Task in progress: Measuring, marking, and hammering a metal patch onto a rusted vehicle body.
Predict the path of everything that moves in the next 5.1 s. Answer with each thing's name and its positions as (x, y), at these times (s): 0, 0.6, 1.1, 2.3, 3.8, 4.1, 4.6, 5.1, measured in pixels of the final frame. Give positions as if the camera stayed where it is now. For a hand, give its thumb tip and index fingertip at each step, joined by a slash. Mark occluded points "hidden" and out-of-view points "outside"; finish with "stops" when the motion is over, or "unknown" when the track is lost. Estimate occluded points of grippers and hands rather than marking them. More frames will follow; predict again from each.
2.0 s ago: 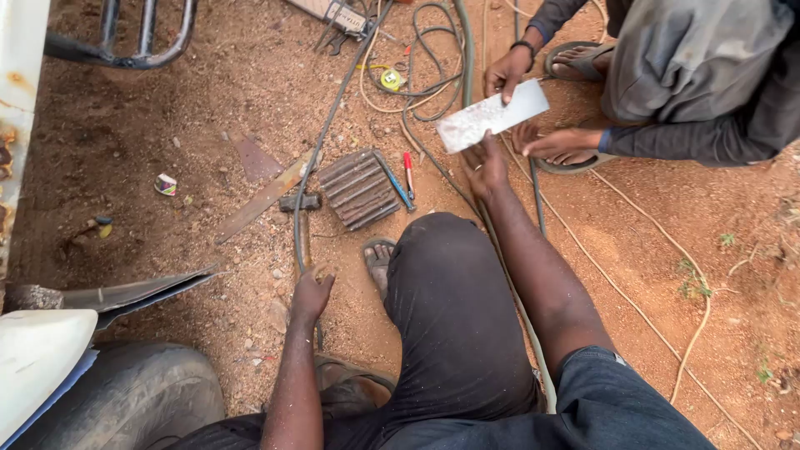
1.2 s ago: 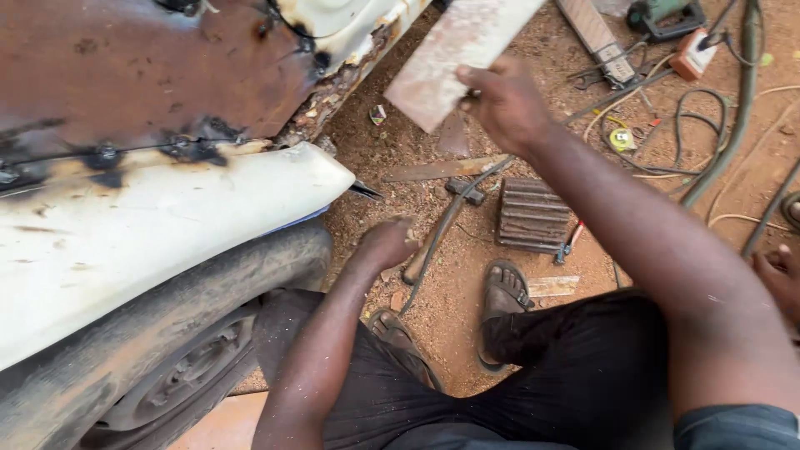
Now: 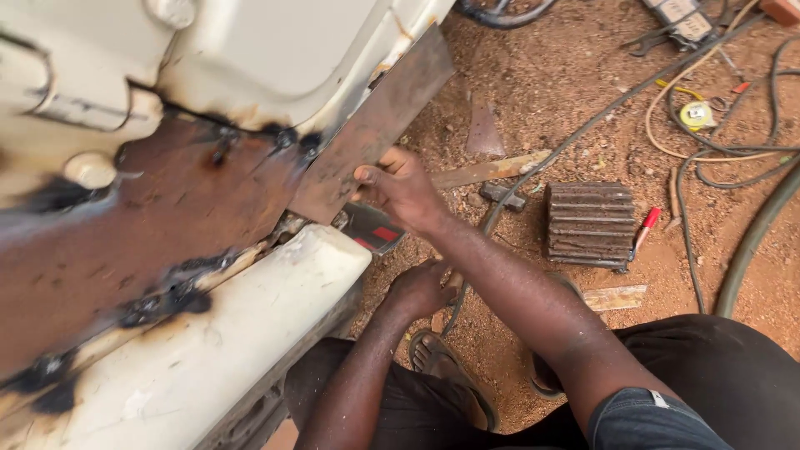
rectangular sheet metal patch: (372, 125) (404, 142) (396, 141) (357, 149) (355, 139) (344, 158) (335, 169) (318, 173)
left hand: (455, 293)/(447, 261) (454, 294)/(444, 261) (466, 384)/(438, 325) (392, 367)/(351, 329) (366, 375)/(358, 355) (368, 372)/(360, 351) (366, 365)/(357, 346) (369, 363)/(359, 344)
right hand: (361, 171)/(354, 167) (369, 174)/(361, 174) (369, 185)/(361, 186) (346, 188)/(347, 197) (350, 139)/(437, 27) (351, 143)/(428, 54) (330, 161)/(414, 69) (341, 170)/(381, 81)

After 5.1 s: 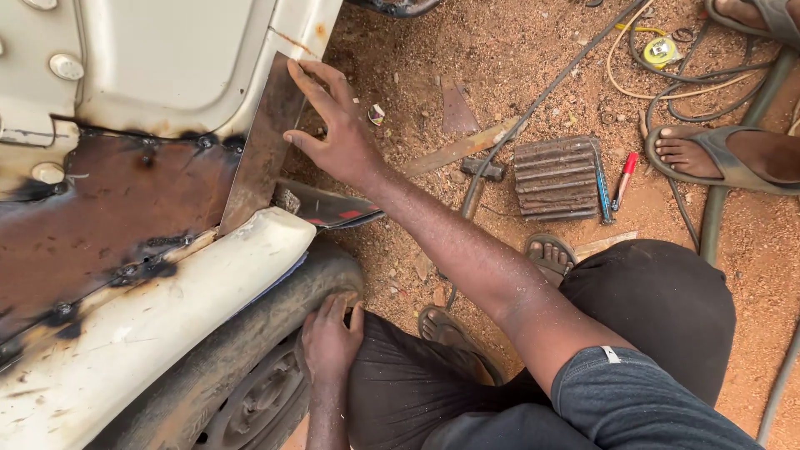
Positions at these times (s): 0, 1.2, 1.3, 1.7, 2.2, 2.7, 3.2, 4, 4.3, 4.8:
rectangular sheet metal patch: (264, 144) (278, 138) (277, 139) (272, 136) (271, 133) (273, 134) (277, 132) (283, 135) (292, 131) (298, 136)
left hand: (358, 308)/(350, 294) (360, 312)/(346, 300) (360, 313)/(349, 302) (362, 311)/(346, 302) (362, 310)/(345, 300) (361, 309)/(349, 297) (359, 307)/(345, 297) (360, 289)/(354, 278) (262, 192)/(245, 174) (262, 198)/(250, 200)
right hand: (286, 140)/(291, 62) (296, 115)/(327, 57) (293, 114)/(327, 56) (279, 132)/(302, 35) (272, 124)/(303, 36) (272, 114)/(331, 16) (292, 102)/(299, 75) (294, 109)/(310, 106) (298, 109)/(290, 108) (299, 160)/(307, 184)

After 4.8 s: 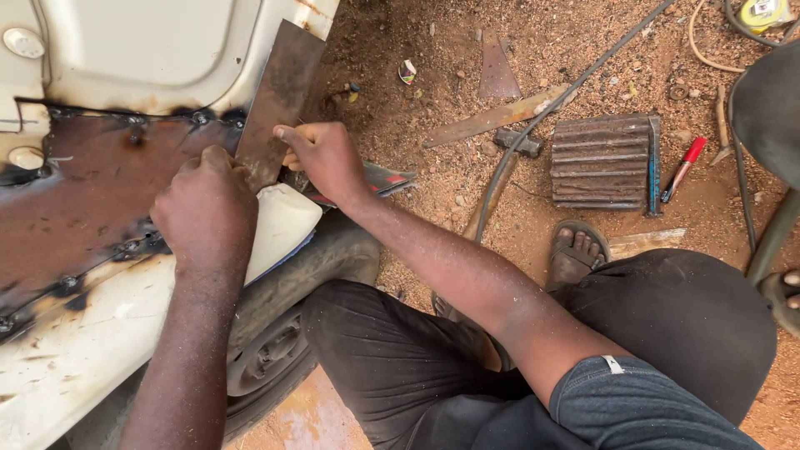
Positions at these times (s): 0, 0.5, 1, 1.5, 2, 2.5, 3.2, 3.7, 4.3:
rectangular sheet metal patch: (278, 106) (282, 85) (272, 98) (262, 110) (252, 122) (248, 113) (248, 113) (265, 89) (274, 96)
red permanent marker: (682, 169) (682, 169) (682, 169) (649, 155) (659, 93) (246, 218) (316, 174) (365, 115) (356, 16)
left hand: (234, 173)/(222, 175) (288, 150)/(283, 75) (294, 117)/(295, 58) (279, 111)/(283, 53) (282, 123)/(274, 64) (305, 162)/(329, 145) (302, 160)/(323, 157) (297, 112)/(295, 78) (273, 58)/(240, 58)
right hand: (280, 133)/(291, 157) (290, 120)/(303, 148) (439, 107)/(438, 120) (628, 119)/(650, 107) (668, 101)/(693, 93) (329, 170)/(316, 171) (323, 198)/(305, 205) (357, 128)/(323, 103) (333, 45)/(337, 29)

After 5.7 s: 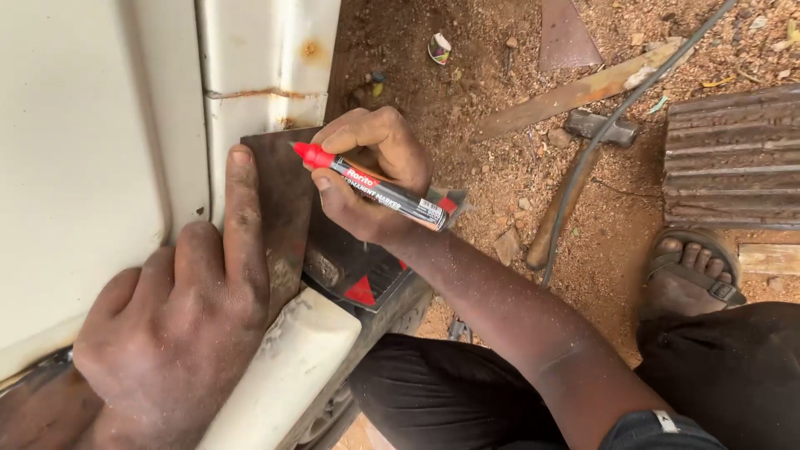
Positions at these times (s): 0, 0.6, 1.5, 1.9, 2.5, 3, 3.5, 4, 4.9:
rectangular sheet metal patch: (281, 219) (286, 230) (284, 231) (284, 230) (283, 234) (282, 240) (274, 258) (274, 257) (279, 233)
red permanent marker: (371, 186) (362, 194) (357, 199) (357, 198) (343, 77) (347, 63) (324, 108) (323, 109) (412, 142)
left hand: (210, 234)/(230, 163) (220, 259)/(230, 184) (224, 267)/(228, 177) (223, 265)/(231, 173) (224, 263)/(233, 174) (224, 265)/(238, 182) (221, 286)/(231, 199) (215, 292)/(229, 198) (209, 274)/(220, 182)
right hand: (318, 177)/(336, 151) (310, 178)/(328, 157) (303, 187)/(321, 159) (300, 184)/(320, 155) (287, 133)/(295, 116) (284, 113)/(294, 84) (278, 158)/(284, 141) (278, 162)/(282, 142) (349, 161)/(343, 147)

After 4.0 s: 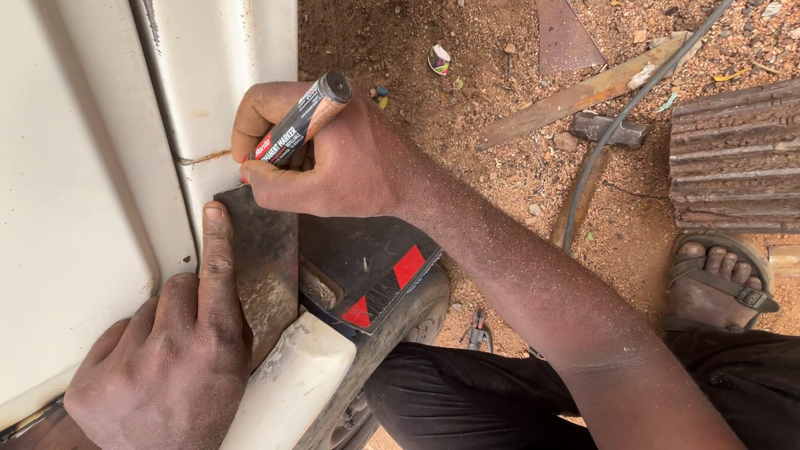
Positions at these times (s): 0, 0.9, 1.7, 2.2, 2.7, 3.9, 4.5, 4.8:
rectangular sheet metal patch: (265, 269) (250, 258) (266, 218) (275, 195) (414, 332) outside outside (456, 447)
red permanent marker: (295, 127) (381, 158) (346, 233) (353, 207) (571, 310) outside outside outside
left hand: (199, 307)/(209, 216) (189, 291)/(195, 202) (194, 300)/(130, 243) (226, 265)/(202, 239) unknown
right hand: (251, 180)/(256, 161) (320, 178)/(315, 164) (319, 226)/(323, 200) (302, 216)/(313, 177) (432, 284)/(442, 232) outside outside outside

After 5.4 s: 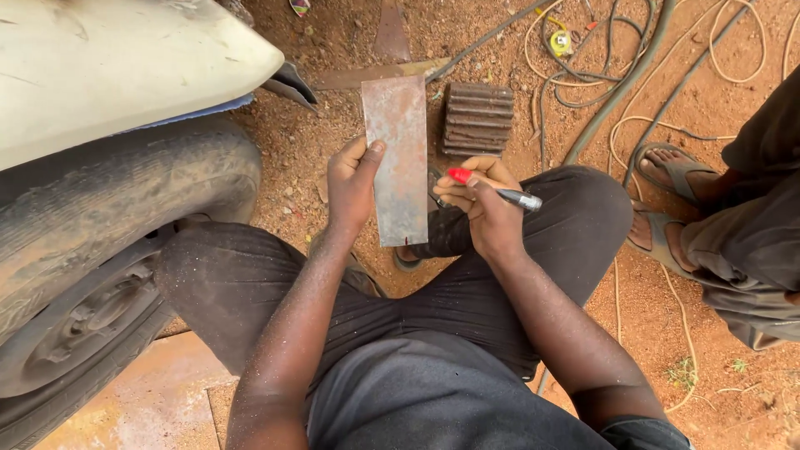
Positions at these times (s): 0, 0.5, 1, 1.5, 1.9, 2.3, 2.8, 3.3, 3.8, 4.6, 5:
rectangular sheet metal patch: (398, 160) (371, 147) (370, 149) (370, 150) (373, 152) (371, 153) (373, 156) (374, 157) (384, 165) (414, 194) (426, 218)
red permanent marker: (495, 189) (448, 221) (440, 230) (438, 233) (438, 234) (436, 234) (437, 235) (435, 232) (438, 221) (463, 196) (484, 183)
left hand: (379, 144)/(388, 146) (350, 135)/(358, 152) (346, 134)/(355, 151) (345, 135)/(355, 154) (349, 135)/(359, 151) (348, 136)/(355, 159) (348, 138)/(354, 163) (350, 139)/(358, 161) (361, 148)/(365, 172) (394, 174)/(399, 195) (410, 195)/(409, 218)
right hand: (473, 177)/(464, 166) (423, 231)/(420, 215) (417, 239)/(421, 221) (421, 242)/(420, 225) (420, 244)/(419, 227) (419, 243)/(418, 225) (418, 243)/(418, 226) (416, 241)/(417, 224) (419, 229)/(421, 213) (439, 201)/(444, 187) (458, 184)/(464, 171)

